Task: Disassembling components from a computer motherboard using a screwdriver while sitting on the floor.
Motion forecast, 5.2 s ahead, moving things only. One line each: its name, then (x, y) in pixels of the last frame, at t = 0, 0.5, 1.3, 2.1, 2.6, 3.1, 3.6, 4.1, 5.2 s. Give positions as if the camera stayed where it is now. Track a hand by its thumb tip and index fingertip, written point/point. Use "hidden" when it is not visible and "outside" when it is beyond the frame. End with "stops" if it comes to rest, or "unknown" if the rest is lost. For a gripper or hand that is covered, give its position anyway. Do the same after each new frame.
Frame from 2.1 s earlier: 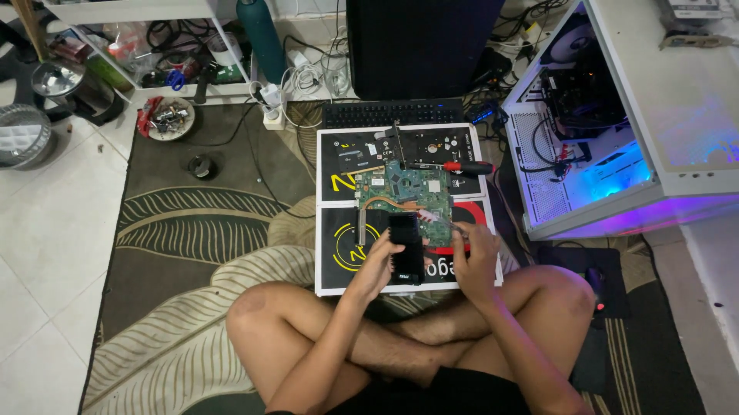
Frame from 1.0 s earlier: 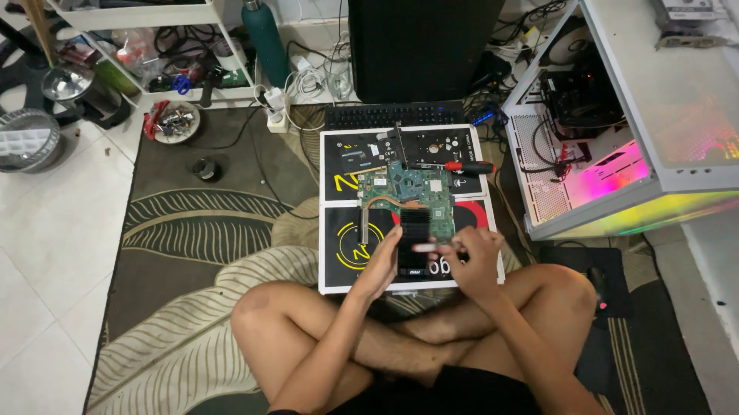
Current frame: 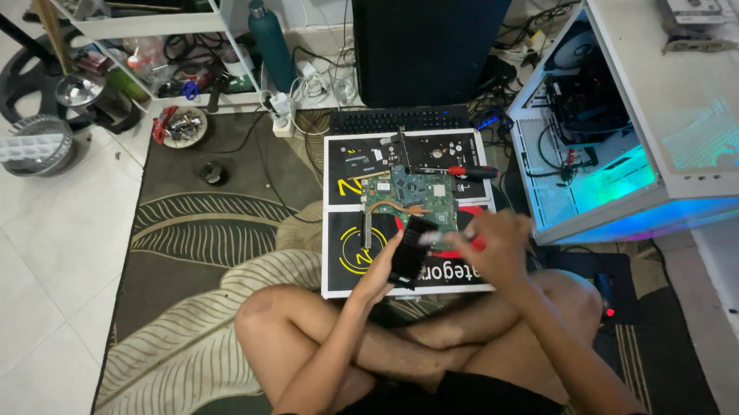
red and white toothbrush: (460, 241) (431, 273) (451, 236) (428, 267) (444, 265) (457, 242) (430, 279) (454, 226) (428, 265)
left hand: (403, 233)/(415, 235) (391, 225)/(418, 225) (382, 226)/(418, 224) (384, 221)/(414, 221) (396, 223)/(417, 228) (397, 224)/(417, 225) (388, 219)/(416, 220) (380, 223)/(419, 223) (374, 224)/(418, 221)
right hand: (446, 237)/(470, 234) (413, 279)/(440, 266) (439, 236)/(464, 236) (415, 271)/(435, 261) (433, 269)/(452, 260) (442, 239)/(465, 234) (410, 285)/(436, 268) (441, 224)/(465, 221) (413, 268)/(437, 256)

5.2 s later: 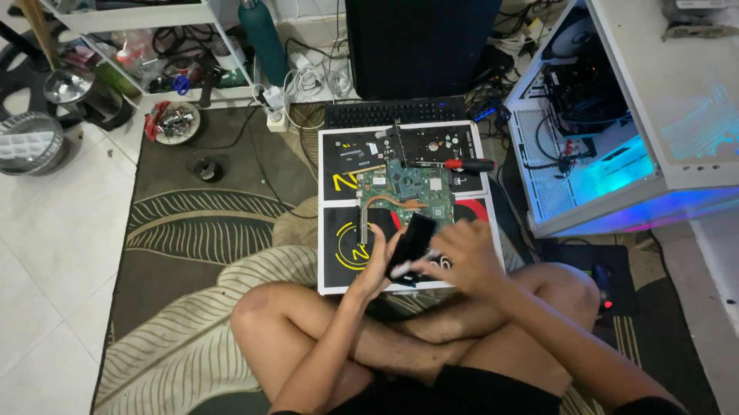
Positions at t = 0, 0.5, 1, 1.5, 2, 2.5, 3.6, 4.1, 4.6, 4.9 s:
black finned MSI heatsink: (411, 247) (407, 242) (399, 249) (402, 250) (405, 249) (402, 252) (399, 250) (397, 250) (398, 252) (401, 254)
red and white toothbrush: (427, 262) (472, 209) (460, 233) (448, 253) (426, 272) (445, 248) (427, 282) (434, 270) (439, 251) (445, 243)
left hand: (372, 221)/(416, 217) (381, 218)/(408, 213) (396, 233)/(412, 227) (388, 224)/(407, 220) (397, 229)/(409, 219) (393, 230)/(410, 220) (385, 224)/(405, 218) (382, 224)/(401, 219) (386, 225)/(406, 220) (391, 230)/(408, 223)
right hand: (411, 264)/(436, 253) (460, 207)/(480, 213) (451, 230)/(468, 229) (439, 254)/(453, 252) (410, 271)/(431, 267) (431, 247)/(455, 251) (412, 289)/(432, 275) (422, 272)/(442, 266) (429, 254)/(452, 250) (435, 241)/(458, 236)

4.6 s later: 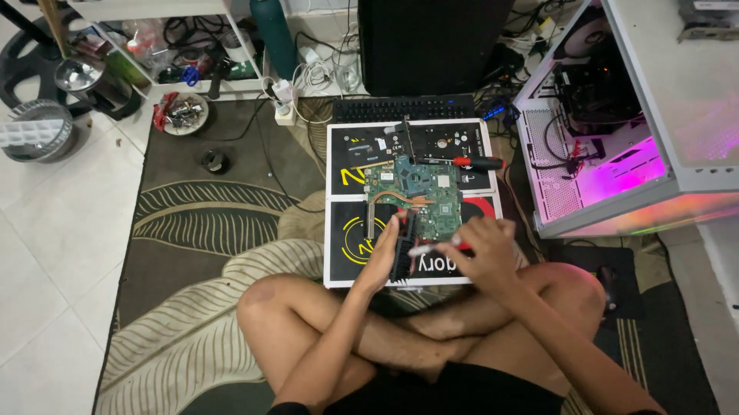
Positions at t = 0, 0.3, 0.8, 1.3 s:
red and white toothbrush: (446, 246) (452, 237) (437, 253) (433, 258)
left hand: (393, 218)/(413, 213) (398, 223)/(415, 217) (408, 224)/(425, 218) (405, 223)/(423, 216)
right hand: (435, 248)/(459, 244) (442, 235)/(465, 230) (428, 259)/(440, 247) (420, 262)/(443, 257)

